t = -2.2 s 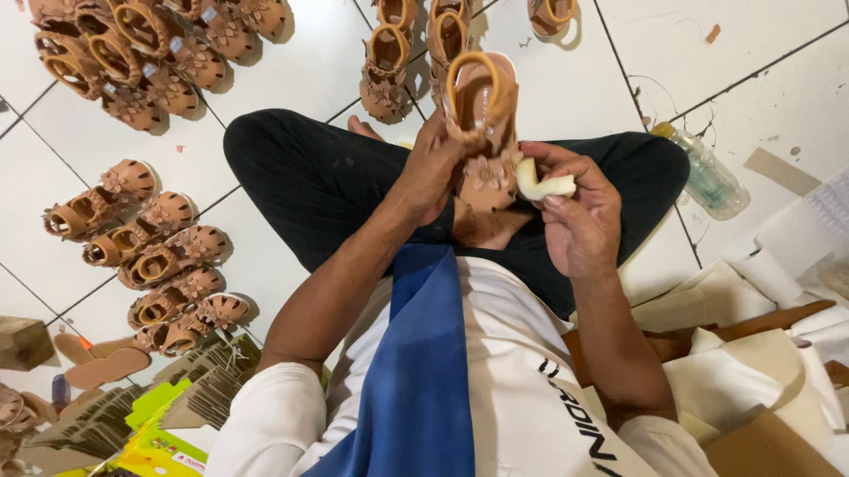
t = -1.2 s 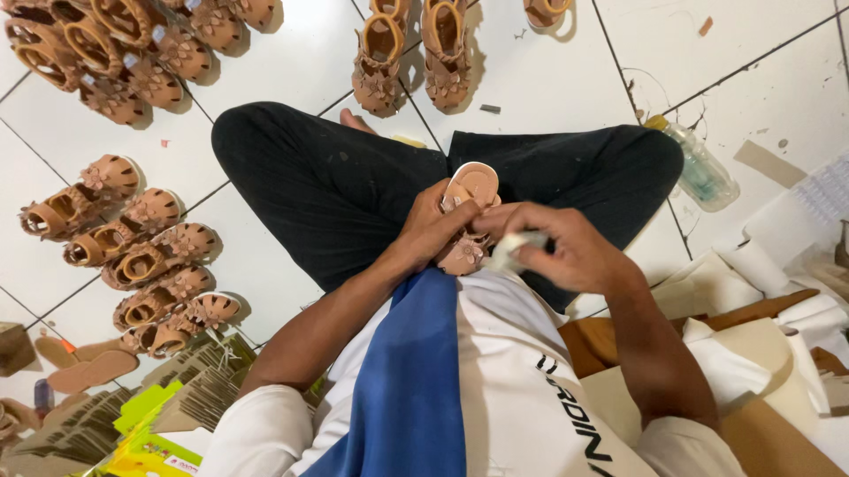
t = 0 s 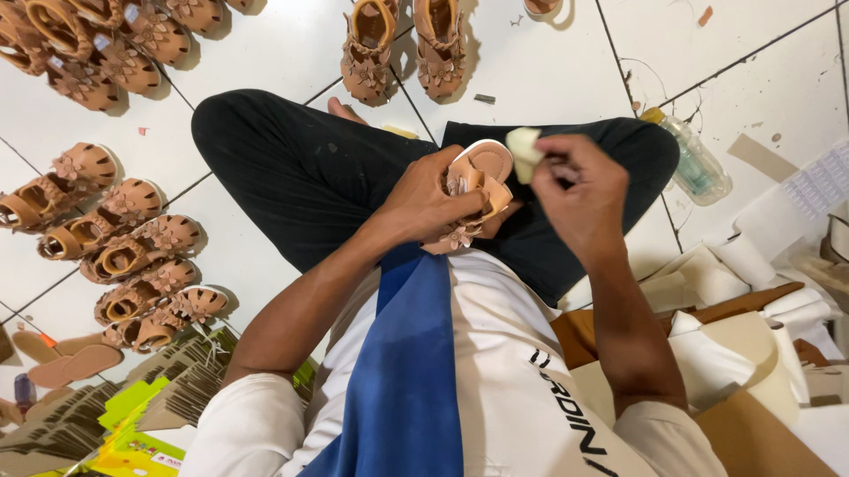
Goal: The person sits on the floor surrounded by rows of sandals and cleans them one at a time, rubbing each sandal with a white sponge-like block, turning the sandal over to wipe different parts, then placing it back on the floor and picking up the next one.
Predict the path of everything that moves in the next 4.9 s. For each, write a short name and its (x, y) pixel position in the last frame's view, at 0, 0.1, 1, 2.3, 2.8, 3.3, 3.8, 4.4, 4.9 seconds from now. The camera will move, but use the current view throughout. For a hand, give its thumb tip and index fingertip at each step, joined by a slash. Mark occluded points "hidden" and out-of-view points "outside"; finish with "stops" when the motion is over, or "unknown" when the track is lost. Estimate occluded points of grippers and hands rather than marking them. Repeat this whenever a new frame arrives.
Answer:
tan child's sandal with flowers: (475, 196) (475, 192) (479, 191) (545, 66) stops
tan child's sandal with flowers: (544, 5) (544, 5) hidden (617, 7) (623, 151) (535, 192) (520, 203) (512, 187) (504, 174)
white sponge-like block: (524, 150) (527, 148) (498, 143) (647, 66) (646, 37) (590, 88) (578, 160) (570, 152) (552, 162)
left hand: (481, 197)/(469, 182) (484, 197)/(468, 182) (489, 196)/(476, 180) (572, 21)/(567, 7) (587, 144)/(581, 75) (537, 178)/(535, 160) (526, 204)/(515, 185) (517, 186)/(496, 161) (500, 166)/(488, 155)
right hand: (538, 159)/(540, 141) (536, 155)/(537, 137) (515, 173)/(502, 150) (664, 88)/(669, 75) (674, 69)/(680, 59) (604, 118)/(616, 103) (583, 189)/(600, 181) (574, 172)/(596, 146) (554, 183)/(549, 164)

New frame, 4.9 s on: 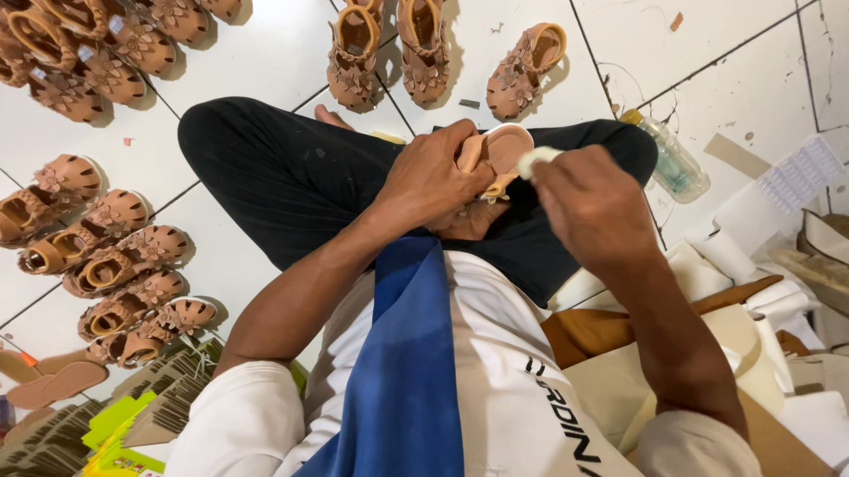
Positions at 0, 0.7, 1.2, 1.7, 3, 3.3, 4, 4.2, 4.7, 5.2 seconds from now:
tan child's sandal with flowers: (524, 70) (524, 70) (521, 67) (527, 101) (502, 204) (648, 65) hidden hidden hidden outside
tan child's sandal with flowers: (488, 172) (468, 174) (409, 156) (392, 125) (402, 199) outside hidden hidden hidden hidden
white sponge-like block: (536, 162) (506, 213) (506, 213) (506, 213) (506, 213) (506, 213) (506, 213) (506, 213) (484, 183) (473, 155)
left hand: (486, 167)/(474, 157) (453, 123)/(482, 147) (387, 137)/(411, 127) (360, 113)/(391, 93) (416, 137)/(438, 173) (384, 66)/(426, 89) (388, 118)/(404, 132) (413, 142)/(419, 139) (481, 193)/(479, 180) (465, 154)/(467, 156)
right hand: (538, 182)/(533, 163) (523, 198)/(529, 177) (487, 70)/(574, 40) (529, 138)/(542, 81) (467, 239)/(460, 206) (601, 94)/(622, 76) outside (615, 139)/(617, 126) (497, 188)/(509, 159) (473, 178)/(483, 154)

